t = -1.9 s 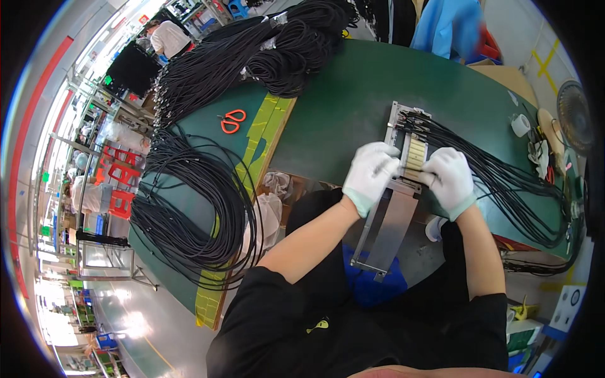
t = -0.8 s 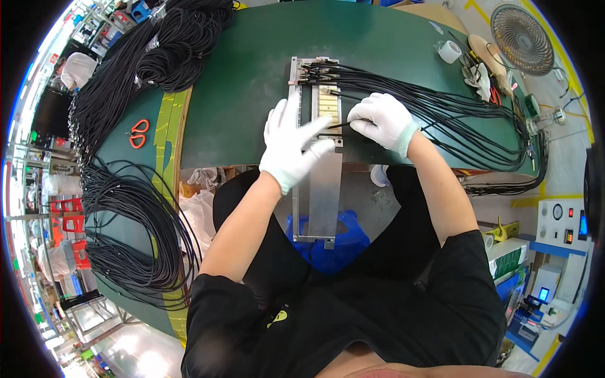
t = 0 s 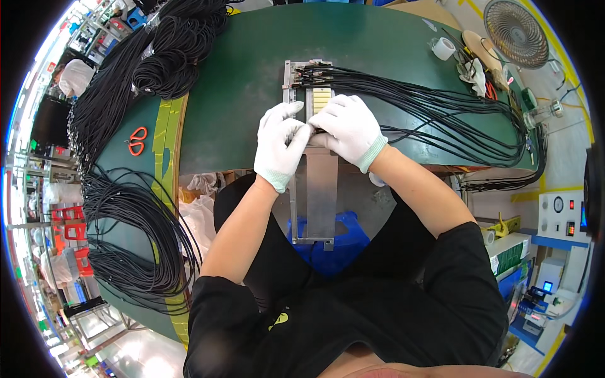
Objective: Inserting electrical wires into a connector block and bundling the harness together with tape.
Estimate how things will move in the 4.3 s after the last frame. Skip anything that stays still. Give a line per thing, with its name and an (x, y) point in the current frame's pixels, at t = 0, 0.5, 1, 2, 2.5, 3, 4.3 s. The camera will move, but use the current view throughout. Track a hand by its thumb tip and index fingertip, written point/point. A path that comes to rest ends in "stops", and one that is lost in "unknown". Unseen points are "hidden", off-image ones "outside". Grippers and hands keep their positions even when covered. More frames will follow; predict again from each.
black cable with metal plug: (326, 130) (337, 117) (337, 117) hidden hidden hidden hidden
black cable with metal plug: hidden hidden hidden (349, 104) (328, 124) (331, 121) (349, 121)
left hand: (307, 130)/(304, 132) (285, 122)/(284, 119) (313, 130)/(311, 116) (289, 115)/(282, 116) (315, 129)/(311, 126) (310, 128)/(308, 126) (327, 136)/(326, 117)
right hand: (316, 139)/(317, 125) (341, 117)/(342, 116) (337, 118)/(338, 116) (353, 103)/(356, 100) (324, 132)/(330, 123) (335, 128)/(339, 119) (346, 95)/(350, 88)

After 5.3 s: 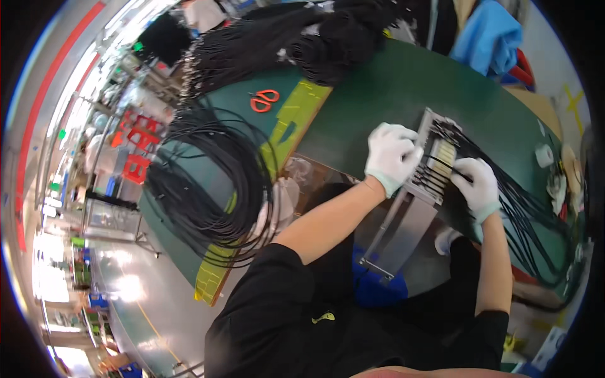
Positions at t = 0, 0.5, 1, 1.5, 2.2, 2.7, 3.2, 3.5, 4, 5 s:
black cable with metal plug: hidden hidden hidden hidden (438, 168) (447, 160) (446, 168) (443, 165) (450, 174) (450, 174)
left hand: (418, 152)/(410, 158) (410, 146)/(409, 143) (438, 185)/(442, 168) (433, 180)/(438, 174) (431, 166)/(422, 165) (409, 147)/(405, 146) (408, 149)/(408, 147) (429, 182)/(432, 163) (418, 151)/(413, 147) (408, 143)/(405, 141)
right hand: (455, 177)/(458, 170) (461, 172)/(462, 173) (463, 168)/(465, 163) (470, 149)/(472, 146) (441, 173)/(443, 164) (450, 165)/(453, 163) (448, 171)/(452, 171) (444, 168)/(449, 165) (455, 163)/(458, 161) (451, 162)/(451, 161)

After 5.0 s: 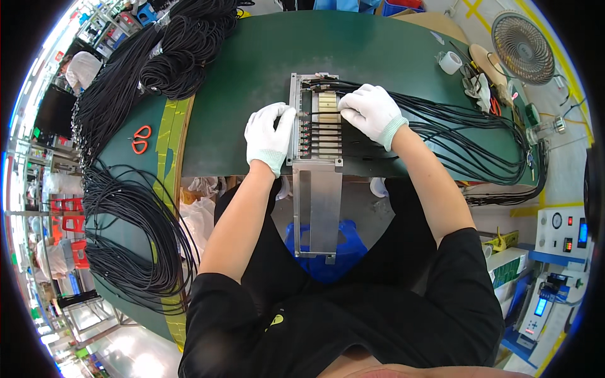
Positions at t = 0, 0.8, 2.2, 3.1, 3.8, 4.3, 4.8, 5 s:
black cable with metal plug: (341, 112) (338, 114) hidden hidden hidden (351, 131) stops
black cable with metal plug: hidden hidden (330, 120) (339, 120) (336, 115) (344, 119) (352, 124) (352, 124)
left hand: (289, 114)/(287, 113) (326, 138)/(322, 117) (314, 124)/(313, 130) (321, 119)/(319, 126) (288, 115)/(284, 113) (292, 117)/(294, 114) (328, 138)/(328, 122) (309, 123)/(305, 116)
right hand: (343, 112)/(344, 111) (341, 111)/(343, 105) (328, 128)/(331, 122) (336, 127)/(335, 116) (345, 118)/(346, 113) (350, 120)/(350, 117) (355, 96)/(358, 93) (357, 93)/(360, 90)

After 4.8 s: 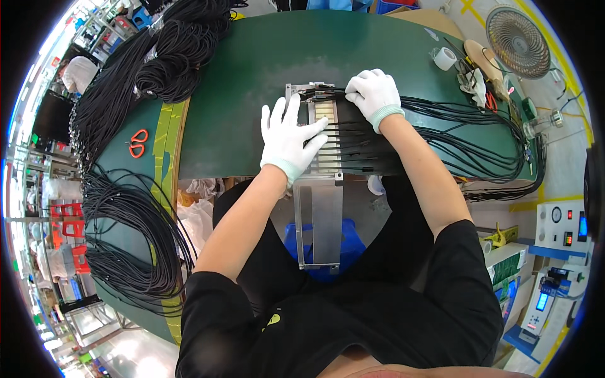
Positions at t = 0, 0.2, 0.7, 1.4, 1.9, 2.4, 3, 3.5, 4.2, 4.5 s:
black cable with metal plug: (347, 92) (347, 89) (321, 118) (337, 110) (336, 113) (345, 118) stops
black cable with metal plug: hidden hidden hidden hidden hidden (345, 81) (318, 119) (332, 107) (331, 109) (344, 113)
left hand: (323, 138)/(323, 121) (304, 123)/(299, 116) (307, 123)/(302, 123) (283, 115)/(282, 109) (315, 131)/(312, 111) (321, 134)/(321, 118) (307, 117)/(298, 120) (286, 109)/(278, 107) (324, 129)/(321, 111) (320, 127)/(322, 113)
right hand: (350, 95)/(352, 91) (351, 91)/(354, 89) (320, 122)/(324, 118) (343, 111)/(345, 109) (343, 114)/(343, 111) (345, 82)/(349, 80) (315, 128)/(317, 117) (336, 107)/(338, 105) (336, 105)/(340, 100) (346, 89)/(349, 86)

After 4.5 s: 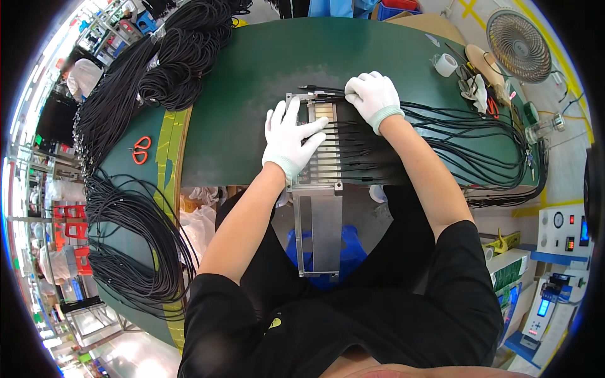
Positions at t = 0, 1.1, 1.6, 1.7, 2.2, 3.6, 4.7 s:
black cable with metal plug: (347, 95) (340, 102) (348, 111) (349, 111) (345, 117) stops
black cable with metal plug: hidden hidden (337, 99) (337, 99) (337, 99) (330, 102) (326, 106)
left hand: (322, 135)/(324, 122) (282, 111)/(279, 112) (283, 114)/(282, 110) (284, 115)/(283, 109) (330, 136)/(326, 114) (289, 109)/(287, 101) (293, 114)/(290, 116)
right hand: (348, 97)/(352, 94) (346, 110)/(345, 106) (353, 111)/(356, 109) (355, 110)/(356, 108) (347, 105)/(352, 99) (333, 103)/(336, 102) (329, 112)/(331, 109)

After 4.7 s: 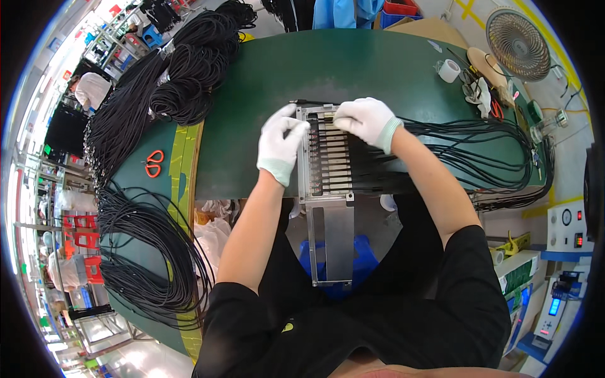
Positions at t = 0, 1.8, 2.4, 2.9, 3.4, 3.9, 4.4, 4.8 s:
black cable with metal plug: (336, 119) (351, 124) (351, 124) (351, 124) (351, 124) (351, 124) hidden hidden
black cable with metal plug: hidden (351, 112) (327, 120) (346, 112) (344, 115) (351, 117) hidden hidden
black cable with metal plug: (333, 104) (333, 104) (333, 104) (333, 104) (333, 104) (355, 95) (333, 120) (326, 123)
left hand: (304, 128)/(300, 130) (335, 142)/(330, 122) (314, 123)/(309, 122) (300, 123)/(298, 116) (331, 136)/(325, 114) (307, 122)/(299, 117) (317, 118)/(309, 119) (327, 117)/(322, 121)
right hand: (338, 124)/(340, 122) (350, 116)/(354, 110) (331, 124)/(331, 117) (350, 112)/(351, 110) (348, 114)/(349, 112) (355, 95)/(357, 95) (341, 124)/(337, 111) (337, 119)/(333, 109)

